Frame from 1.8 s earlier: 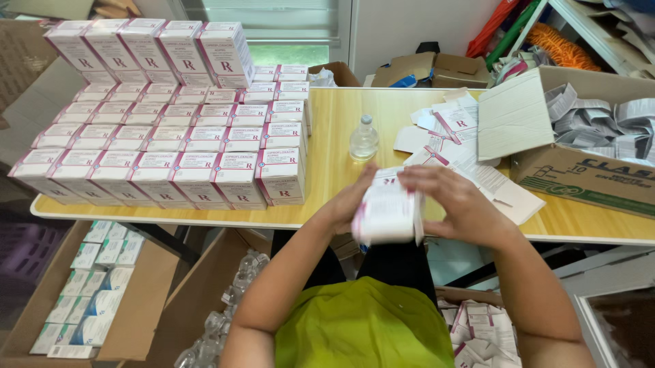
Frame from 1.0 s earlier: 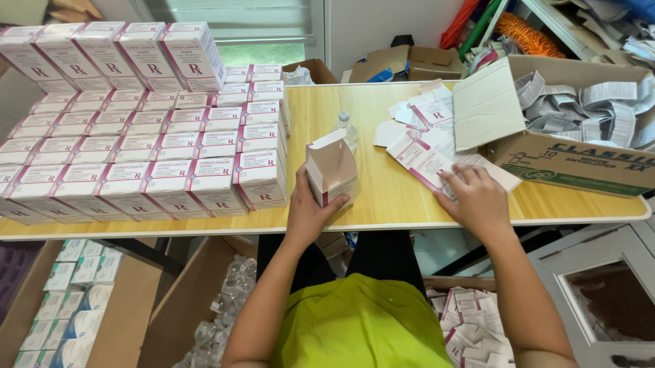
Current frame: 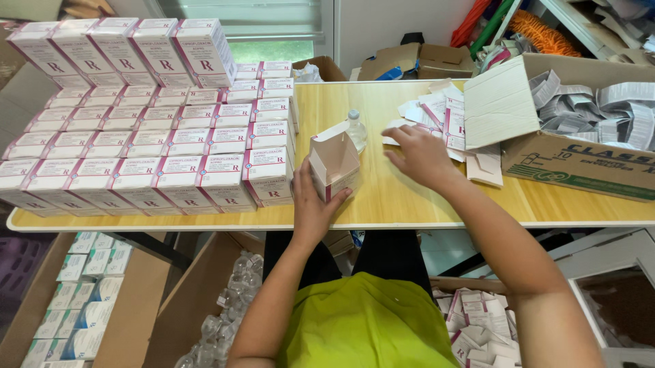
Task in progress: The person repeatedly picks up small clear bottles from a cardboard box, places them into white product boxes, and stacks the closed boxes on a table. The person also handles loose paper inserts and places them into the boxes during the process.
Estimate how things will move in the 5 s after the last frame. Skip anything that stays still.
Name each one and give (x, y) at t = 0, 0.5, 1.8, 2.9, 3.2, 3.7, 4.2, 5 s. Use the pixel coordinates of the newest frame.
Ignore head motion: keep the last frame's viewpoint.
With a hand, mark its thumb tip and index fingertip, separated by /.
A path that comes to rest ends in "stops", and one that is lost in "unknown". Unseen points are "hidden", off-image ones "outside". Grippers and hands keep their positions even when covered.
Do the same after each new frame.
white and pink Rx product box: (334, 164) (332, 141) (334, 136) stops
small clear bottle: (355, 131) (379, 151) (428, 180) (428, 179) (429, 178) (422, 179) (422, 170) (417, 171)
printed paper insert: hidden hidden (644, 111) (422, 195) (420, 194) (417, 193) (416, 184) (406, 188)
left hand: (349, 191)/(306, 155) (343, 174)/(303, 145) (427, 205)/(416, 151) (428, 205)/(410, 156) (427, 205)/(414, 158) (425, 203)/(409, 168) (417, 198)/(403, 149) (368, 162)/(329, 129)
right hand: (388, 155)/(388, 137) (369, 168)/(380, 136) outside (444, 191)/(444, 169) (440, 199)/(441, 170) (436, 198)/(434, 169) (426, 193)/(437, 163) (412, 188)/(425, 163)

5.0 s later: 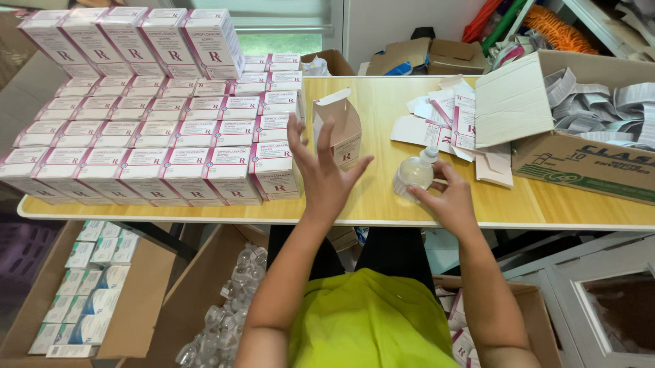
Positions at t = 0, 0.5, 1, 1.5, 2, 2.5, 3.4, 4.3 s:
white and pink Rx product box: (339, 129) (366, 145) (368, 157) (368, 159) (388, 170) (395, 184) (381, 176) (390, 173)
small clear bottle: (417, 172) (396, 145) (382, 144) (374, 149) (408, 175) (429, 212) (386, 188) hidden
printed paper insert: (405, 188) (389, 159) hidden hidden hidden hidden hidden hidden
left hand: (367, 161)/(329, 127) (377, 172)/(348, 136) (382, 170)/(358, 153) (382, 173)/(355, 158) (399, 192)/(391, 156) (405, 215)/(416, 192) (377, 213)/(358, 157) (382, 213)/(372, 156)
right hand: (412, 188)/(425, 163) (416, 152)/(395, 138) (370, 162)/(390, 121) (370, 175)/(381, 138) (397, 197)/(412, 155) (408, 222)/(432, 191) (381, 198)/(393, 168) (387, 210)/(380, 189)

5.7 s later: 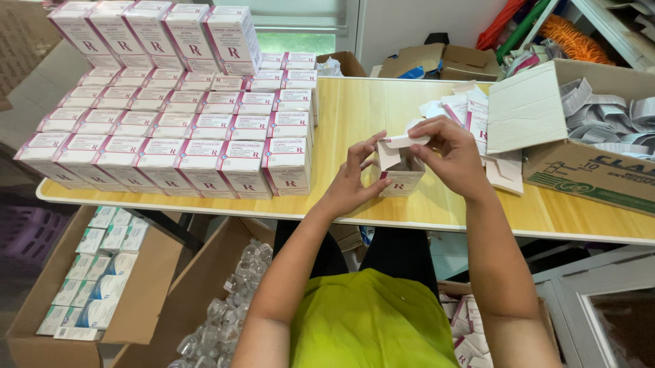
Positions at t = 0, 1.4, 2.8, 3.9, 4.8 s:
white and pink Rx product box: (400, 166) (334, 46) (268, 33) stops
white and pink Rx product box: (490, 145) (490, 145) (476, 134) (424, 133) (424, 125)
left hand: (389, 182)/(372, 149) (342, 158)/(318, 116) (432, 212)/(436, 186) (402, 133)/(412, 125) (404, 150)/(407, 131)
right hand: (413, 149)/(412, 137) (360, 72)/(381, 34) (456, 170)/(459, 147) (484, 110)/(452, 88) (432, 150)/(459, 117)

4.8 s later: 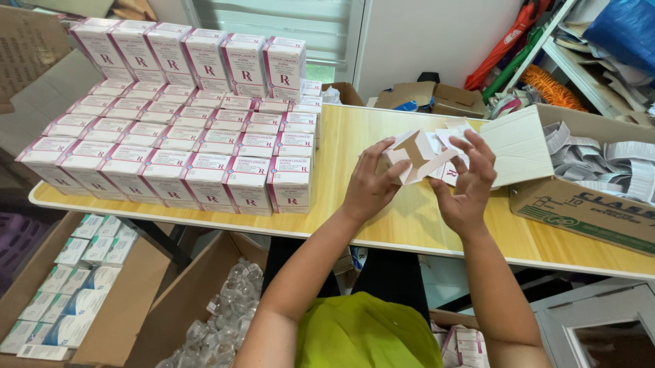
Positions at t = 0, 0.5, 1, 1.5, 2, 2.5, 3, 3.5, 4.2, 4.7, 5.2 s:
white and pink Rx product box: (422, 156) (419, 170) (423, 180) (465, 154) (427, 223) stops
small clear bottle: hidden hidden hidden hidden hidden hidden hidden hidden (203, 321) (196, 323) (171, 351)
small clear bottle: hidden hidden hidden hidden hidden hidden hidden hidden hidden outside (168, 366)
left hand: (401, 179)/(406, 161) (405, 180)/(405, 172) (412, 189)/(419, 192) (419, 218)/(433, 189) (299, 250)/(308, 248) (166, 344)/(163, 327) outside outside (199, 320)/(208, 314) outside outside/(153, 364)
right hand: (429, 180)/(454, 151) (430, 169)/(423, 154) (440, 177)/(438, 161) (452, 191)/(491, 144) (379, 214)/(407, 185) (165, 343)/(141, 332) (209, 356)/(195, 339) (219, 352)/(206, 337) (209, 332)/(212, 315) (210, 325)/(218, 312) (189, 357)/(188, 340)

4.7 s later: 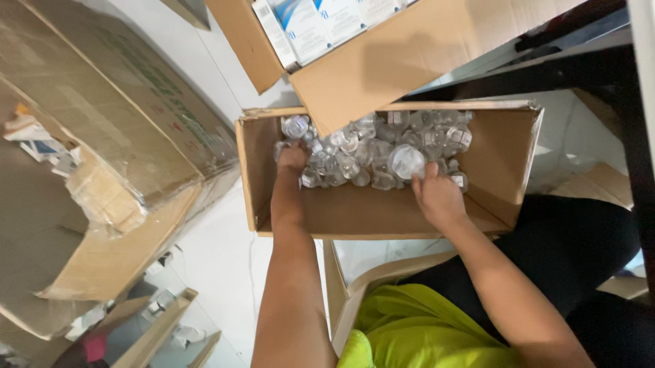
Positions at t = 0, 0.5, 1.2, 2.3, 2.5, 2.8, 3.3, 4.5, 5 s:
small clear bottle: (407, 162) (442, 228) outside outside outside outside outside outside outside
small clear bottle: (289, 150) (381, 193) outside outside stops
left hand: (305, 154)/(307, 149) (379, 198)/(381, 185) outside outside outside outside outside outside outside
right hand: (413, 177)/(428, 172) (442, 247)/(462, 235) outside outside unknown

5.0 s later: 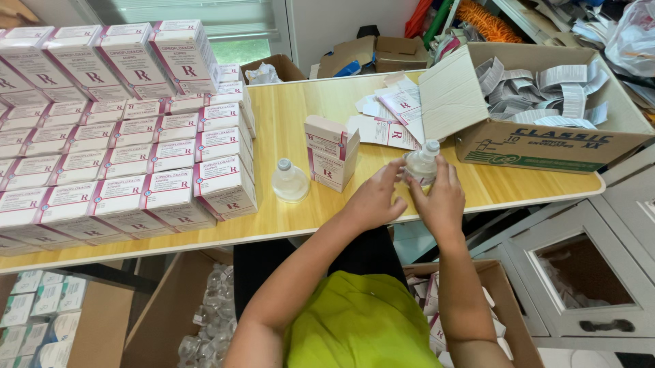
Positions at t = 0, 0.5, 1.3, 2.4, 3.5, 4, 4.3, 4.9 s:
white and pink Rx product box: (332, 152) (342, 145) (370, 169) (377, 221) (360, 159) (378, 163) stops
small clear bottle: (423, 164) (417, 171) (416, 173) (403, 172) (410, 171) (411, 178) (412, 181) (417, 172)
printed paper insert: (419, 177) (408, 183) (408, 186) (395, 184) (397, 186) (406, 193) (406, 196) (412, 185)
left hand: (404, 198)/(402, 161) (365, 160)/(314, 117) (378, 191)/(348, 144) (377, 211)/(371, 168) (366, 174)/(323, 125) (377, 174)/(351, 121) (374, 178)/(356, 121) (382, 185)/(352, 131)
right hand: (409, 180)/(439, 153) (415, 189)/(434, 157) (421, 189)/(431, 158) (403, 195)/(407, 160) (404, 192)/(411, 144) (403, 202)/(403, 149) (405, 206)/(401, 154) (405, 191)/(418, 162)

